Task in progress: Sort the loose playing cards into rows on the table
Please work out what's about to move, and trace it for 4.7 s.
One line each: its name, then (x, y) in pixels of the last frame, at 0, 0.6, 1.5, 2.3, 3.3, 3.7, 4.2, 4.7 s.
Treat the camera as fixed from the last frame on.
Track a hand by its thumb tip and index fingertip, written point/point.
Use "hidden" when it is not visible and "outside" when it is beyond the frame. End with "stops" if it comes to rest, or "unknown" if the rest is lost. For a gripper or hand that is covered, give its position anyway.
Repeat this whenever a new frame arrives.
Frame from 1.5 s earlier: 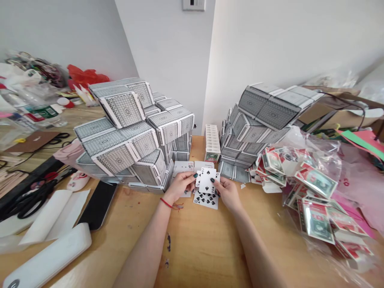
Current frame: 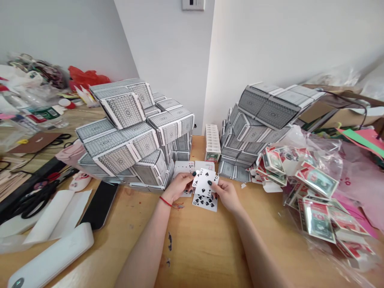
spade playing cards bunch: (205, 182) (205, 184) (205, 184) (206, 182) (207, 177) (209, 177) (213, 178) (215, 179)
left hand: (197, 176)/(193, 184) (203, 177)/(199, 184) (201, 175)/(196, 185) (200, 175)/(199, 186) (202, 177)/(200, 183) (204, 180)/(203, 186) (207, 183)/(207, 189) (210, 185)/(209, 190)
right hand: (211, 183)/(214, 193) (210, 183)/(213, 195) (209, 183)/(214, 195) (209, 185)/(215, 194) (215, 179)/(210, 178) (216, 179)/(211, 179) (218, 178)/(216, 172) (221, 177)/(218, 177)

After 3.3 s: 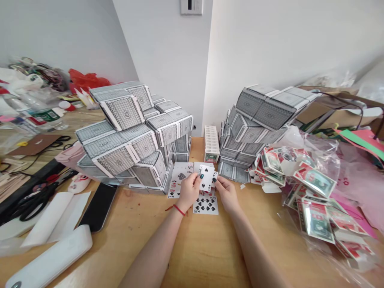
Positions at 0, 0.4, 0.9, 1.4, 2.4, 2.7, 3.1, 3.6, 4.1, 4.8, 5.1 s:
spade playing cards bunch: (206, 178) (208, 179) (212, 179) (214, 180) (215, 179) (212, 176) (210, 179) (211, 179) (200, 182) (202, 184) (205, 184)
left hand: (201, 178)/(200, 184) (203, 181)/(202, 187) (206, 184)/(206, 190) (209, 186)/(208, 192) (211, 190)/(211, 194) (206, 186)/(207, 192) (207, 182)/(204, 192) (206, 186)/(205, 192) (210, 183)/(211, 180) (205, 178)/(206, 175) (200, 177)/(203, 174)
right hand: (213, 180)/(209, 179) (215, 180)/(210, 180) (217, 179)/(215, 173) (220, 177)/(217, 178) (217, 182)/(216, 177) (217, 179)/(215, 180) (217, 177)/(209, 177) (217, 179)/(218, 191) (208, 186)/(201, 184) (208, 184)/(203, 184) (210, 182)/(205, 184)

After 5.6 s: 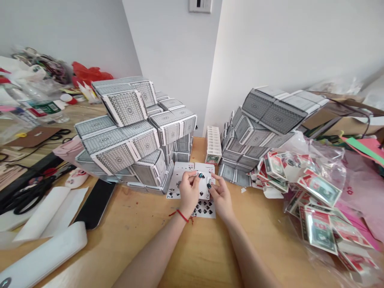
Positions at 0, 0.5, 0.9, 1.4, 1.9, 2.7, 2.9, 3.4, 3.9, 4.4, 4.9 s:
spade playing cards bunch: (203, 185) (205, 182) (206, 182) (206, 183) (206, 184) (206, 187) (206, 187) (206, 189) (207, 195) (201, 192) (202, 190)
left hand: (198, 177)/(196, 174) (198, 178)/(199, 171) (198, 178)/(199, 171) (199, 178)/(200, 171) (199, 179)/(201, 171) (202, 179)/(201, 175) (201, 179)/(202, 173) (202, 181)/(206, 180) (203, 183)/(207, 185) (195, 179)/(199, 180) (207, 184)/(206, 183)
right hand: (209, 186)/(210, 175) (212, 185)/(212, 172) (212, 185)/(212, 172) (212, 185)/(214, 174) (213, 184)/(214, 176) (213, 184)/(213, 181) (213, 184)/(213, 181) (214, 184)/(214, 184) (215, 183)/(211, 187) (209, 185)/(207, 195) (205, 189)/(200, 186)

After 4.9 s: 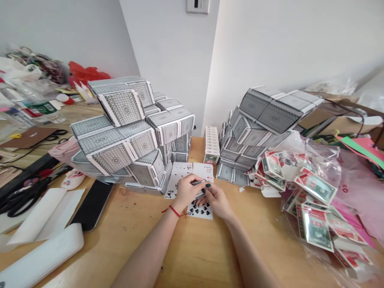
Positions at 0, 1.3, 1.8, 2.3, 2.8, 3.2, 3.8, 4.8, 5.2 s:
spade playing cards bunch: (200, 190) (206, 185) (205, 182) (205, 185) (205, 187) (204, 190) (204, 199) (201, 194) (202, 194)
left hand: (205, 184)/(205, 183) (201, 179)/(202, 181) (198, 179)/(200, 170) (198, 181)/(201, 182) (198, 182)/(201, 181) (198, 182)/(201, 183) (200, 188)/(206, 191) (207, 186)/(209, 184) (208, 186)/(212, 184)
right hand: (203, 189)/(199, 186) (213, 182)/(209, 181) (210, 182)/(210, 181) (210, 183)/(210, 184) (210, 185)/(210, 182) (211, 186)/(209, 183) (206, 189)/(196, 194) (204, 191)/(199, 188) (202, 189)/(198, 190)

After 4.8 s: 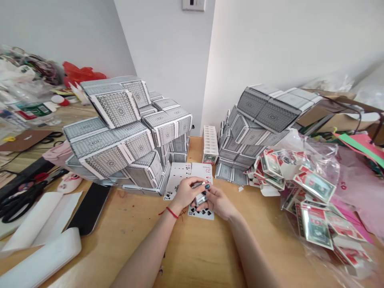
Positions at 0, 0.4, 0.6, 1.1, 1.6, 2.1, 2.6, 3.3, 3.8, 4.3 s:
spade playing cards bunch: (200, 194) (201, 194) (201, 194) (202, 192) (202, 189) (202, 186) (204, 187) (208, 189) stops
left hand: (206, 187)/(208, 184) (207, 187)/(211, 185) (206, 186)/(210, 185) (204, 181)/(208, 184) (210, 197)/(225, 200) unknown
right hand: (202, 192)/(197, 189) (201, 189)/(197, 190) (201, 189)/(196, 189) (201, 188)/(198, 189) (206, 183)/(205, 188) (206, 181)/(206, 188) unknown

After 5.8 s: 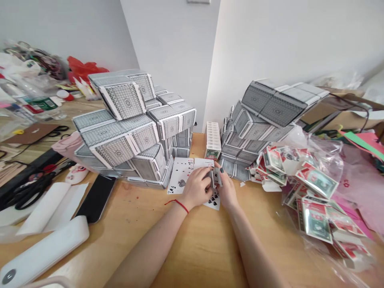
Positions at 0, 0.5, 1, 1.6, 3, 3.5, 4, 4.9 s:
left hand: (209, 187)/(210, 189) (208, 188)/(209, 190) (208, 187)/(209, 190) (209, 187)/(209, 190) (207, 177)/(208, 166) (212, 189)/(213, 170) (213, 189)/(214, 169) (209, 187)/(214, 170)

